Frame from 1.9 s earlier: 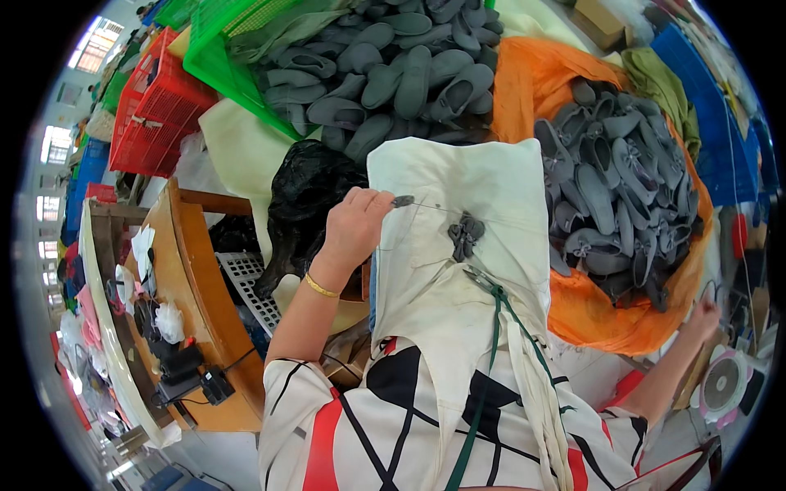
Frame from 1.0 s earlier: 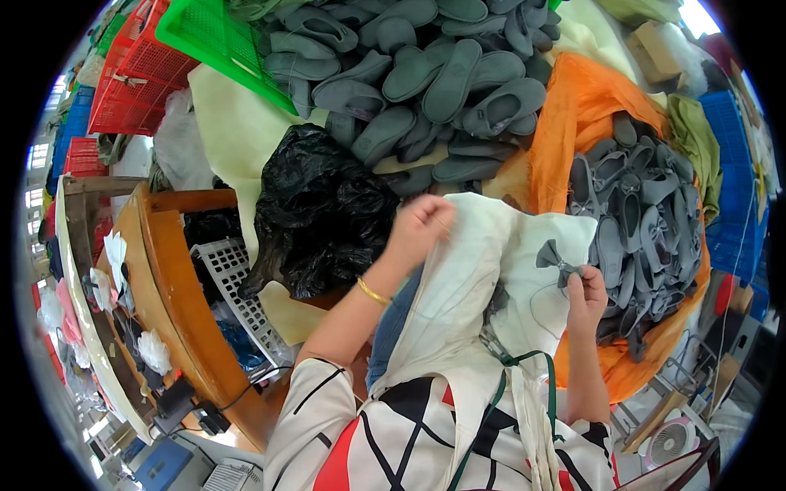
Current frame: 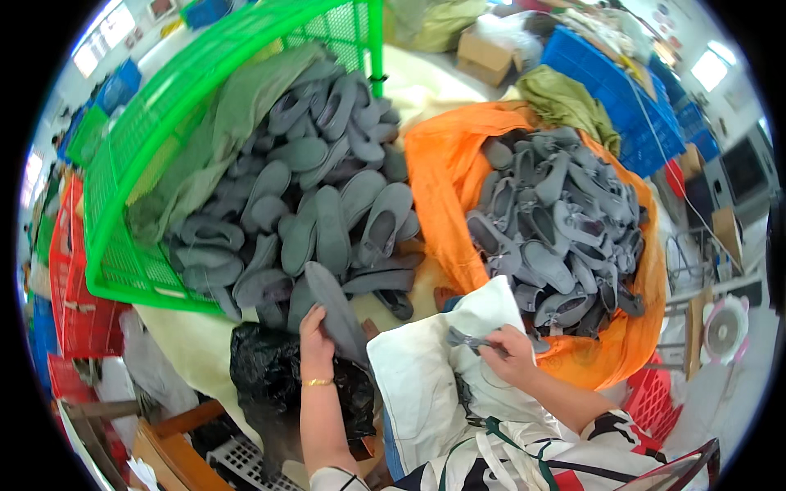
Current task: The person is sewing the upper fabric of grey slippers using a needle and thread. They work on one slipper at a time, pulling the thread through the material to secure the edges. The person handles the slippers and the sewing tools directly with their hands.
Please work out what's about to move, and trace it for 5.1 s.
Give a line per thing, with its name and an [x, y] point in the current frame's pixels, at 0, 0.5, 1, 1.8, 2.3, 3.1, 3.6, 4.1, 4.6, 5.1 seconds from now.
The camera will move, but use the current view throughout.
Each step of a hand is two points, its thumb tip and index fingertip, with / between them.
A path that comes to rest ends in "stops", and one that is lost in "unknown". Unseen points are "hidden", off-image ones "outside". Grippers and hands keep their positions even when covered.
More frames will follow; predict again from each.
grey slipper: [336, 314] [413, 451] [427, 456] [426, 450] [428, 449] [425, 449] [426, 454] [435, 455] [412, 434] [480, 416]
grey fabric bow: [472, 341] [474, 362] [444, 451] [440, 448] [441, 447] [440, 451] [442, 450] [445, 449] [427, 424] [464, 403]
needle with grey thread: [485, 344] [490, 363] [446, 446] [445, 435] [446, 436] [445, 437] [444, 433] [451, 401] [669, 301] [537, 370]
left hand: [325, 312]/[331, 299] [424, 458]/[406, 444] [434, 443]/[432, 427] [431, 436]/[429, 428] [435, 438]/[433, 429] [429, 436]/[429, 429] [439, 437]/[439, 429] [448, 438]/[451, 432] [437, 413]/[440, 413] [475, 404]/[465, 403]
right hand: [482, 351]/[487, 344] [492, 368]/[491, 362] [455, 447]/[451, 440] [458, 438]/[455, 436] [456, 438]/[457, 440] [452, 438]/[451, 434] [451, 435]/[448, 427] [457, 412]/[457, 410] [670, 291]/[669, 290] [547, 376]/[542, 370]

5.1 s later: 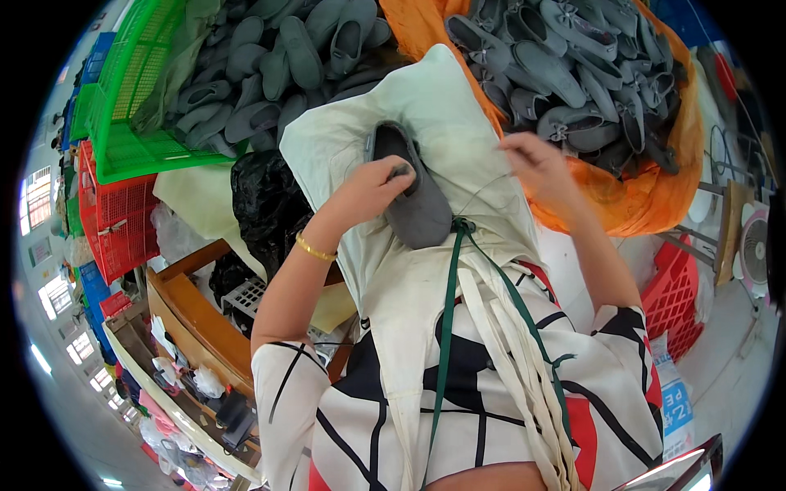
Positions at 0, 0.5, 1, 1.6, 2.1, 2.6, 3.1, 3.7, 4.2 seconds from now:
grey fabric bow: [400, 176] [394, 199] [411, 196] [407, 201] [408, 202] [415, 199] [419, 205] stops
needle with grey thread: [499, 146] [473, 199] [503, 163] [415, 208] [414, 208] [420, 212] [427, 211] [423, 209] [422, 207]
left hand: [411, 175]/[406, 179] [413, 209]/[406, 196] [406, 208]/[407, 206] [398, 204]/[406, 205] [399, 204]/[407, 204] [404, 207]/[408, 202] [416, 212]/[415, 207] [418, 210]/[419, 206] [426, 213]/[424, 209]
right hand: [513, 156]/[507, 148] [473, 204]/[483, 202] [508, 171]/[508, 165] [431, 215]/[425, 212] [431, 215]/[424, 213] [432, 216]/[427, 218] [433, 213]/[434, 220] [425, 210]/[428, 197] [429, 202]/[428, 194]

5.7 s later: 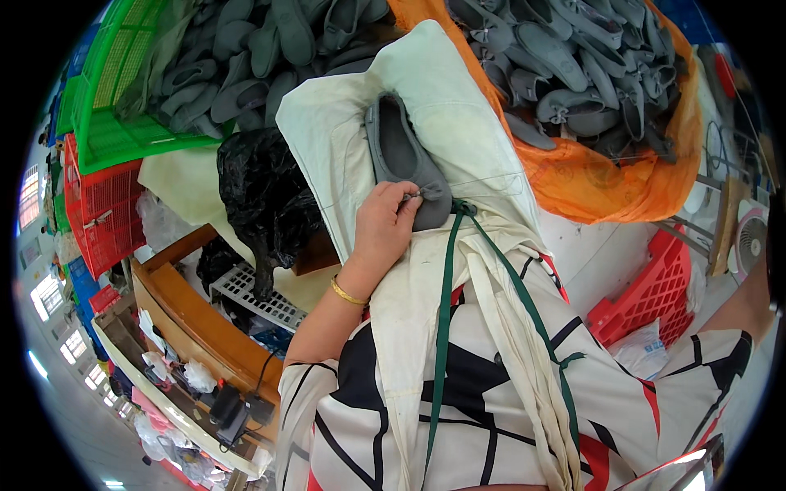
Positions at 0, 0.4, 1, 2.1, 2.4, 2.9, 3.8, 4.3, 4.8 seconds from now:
grey slipper: [405, 160] [402, 161] [391, 173] [389, 170] [390, 171] [389, 172] [395, 183] [396, 173] [398, 172]
grey fabric bow: [420, 194] [419, 190] [413, 223] [410, 219] [411, 219] [411, 218] [412, 211] [412, 209] [409, 206]
needle with grey thread: hidden [692, 37] [400, 195] [413, 208] [410, 209] [409, 210] [356, 146] hidden hidden
left hand: [416, 200]/[415, 191] [410, 199]/[411, 189] [401, 232]/[402, 220] [399, 231]/[403, 218] [398, 232]/[403, 219] [402, 229]/[403, 220] [401, 228]/[400, 214] [403, 221]/[400, 210] [402, 217]/[393, 202]

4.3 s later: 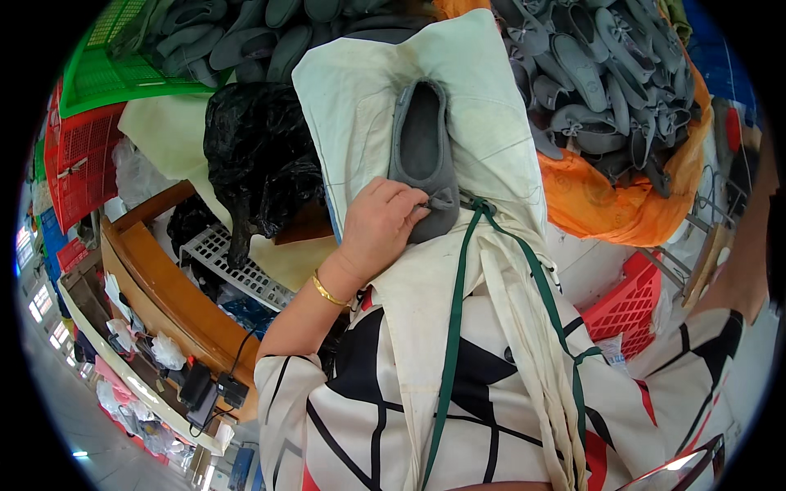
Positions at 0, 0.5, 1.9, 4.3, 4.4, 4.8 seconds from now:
grey fabric bow: [434, 200] [431, 196] [416, 203] [427, 197] stops
needle with grey thread: hidden hidden [421, 198] hidden [655, 14] [417, 164]

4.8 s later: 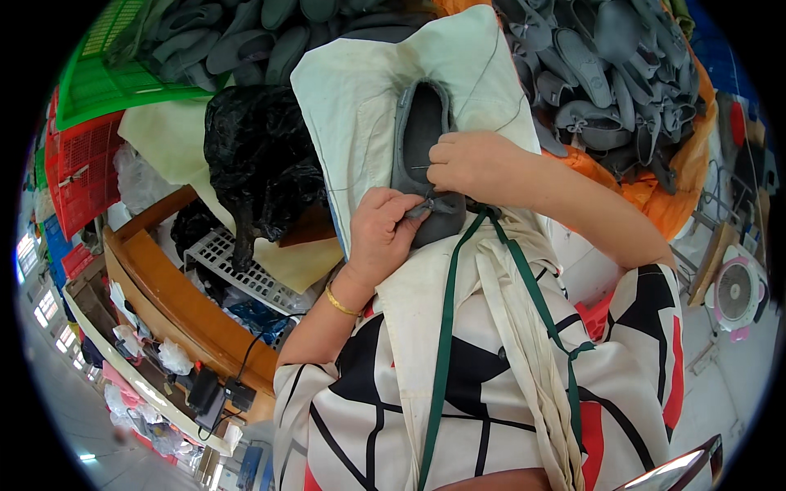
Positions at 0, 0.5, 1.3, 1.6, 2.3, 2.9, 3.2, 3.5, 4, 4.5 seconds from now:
grey slipper: [425, 160] [420, 161] [395, 141] [313, 154] [356, 156] [357, 160] [357, 159] [359, 157] [361, 159] [365, 154]
grey fabric bow: [430, 205] [430, 205] [399, 185] [263, 175] [334, 131] [344, 144] [342, 142] [341, 134] [339, 138] [345, 128]
needle with grey thread: [421, 167] [410, 155] [435, 131] [563, 71] [349, 124] [350, 138] [375, 134] [387, 98] [403, 91] [425, 111]
left hand: [420, 213]/[420, 200] [421, 211]/[419, 199] [365, 204]/[345, 194] [230, 155]/[241, 129] [339, 143]/[318, 142] [347, 157]/[336, 149] [340, 151]/[332, 150] [323, 135]/[330, 141] [320, 138]/[321, 146] [325, 137]/[320, 132]
right hand: [451, 187]/[444, 179] [428, 166]/[435, 162] [445, 129]/[466, 137] [567, 74]/[582, 88] [361, 115]/[355, 97] [361, 143]/[356, 129] [370, 153]/[382, 143] [391, 102]/[409, 101] [426, 64]/[439, 100] [470, 80]/[454, 100]

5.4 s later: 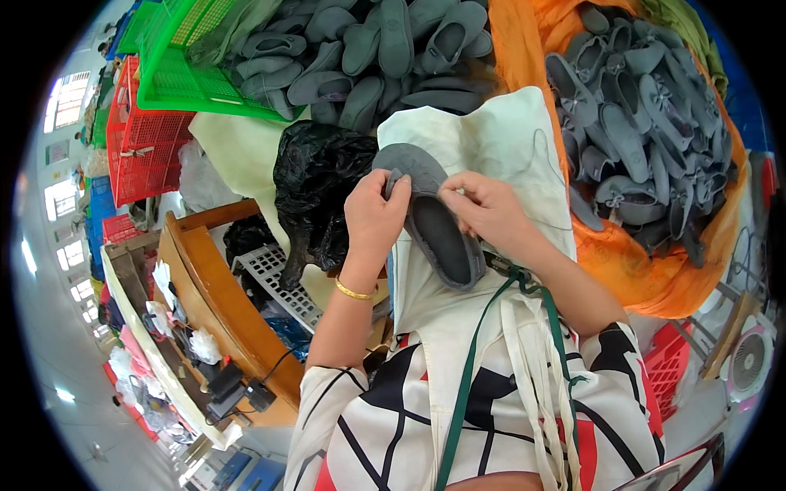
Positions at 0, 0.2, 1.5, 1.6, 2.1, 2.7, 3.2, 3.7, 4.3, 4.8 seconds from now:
needle with grey thread: [437, 194] [417, 193] [412, 191] [413, 191] [410, 192] [404, 184] [416, 145] [452, 135] [733, 229] [457, 180]
left hand: [406, 179]/[396, 187] [399, 186]/[399, 190] [397, 185]/[397, 192] [397, 185]/[397, 192] [394, 185]/[397, 192] [394, 184]/[395, 188] [398, 183]/[399, 190] [386, 187]/[382, 201] [398, 190]/[392, 192] [405, 197]/[397, 164]
right hand: [451, 197]/[446, 199] [434, 204]/[430, 202] [428, 200]/[426, 197] [429, 199]/[428, 198] [427, 204]/[424, 198] [414, 190]/[416, 179] [411, 133]/[408, 147] [464, 131]/[459, 142] [737, 219]/[740, 212] [464, 183]/[472, 177]

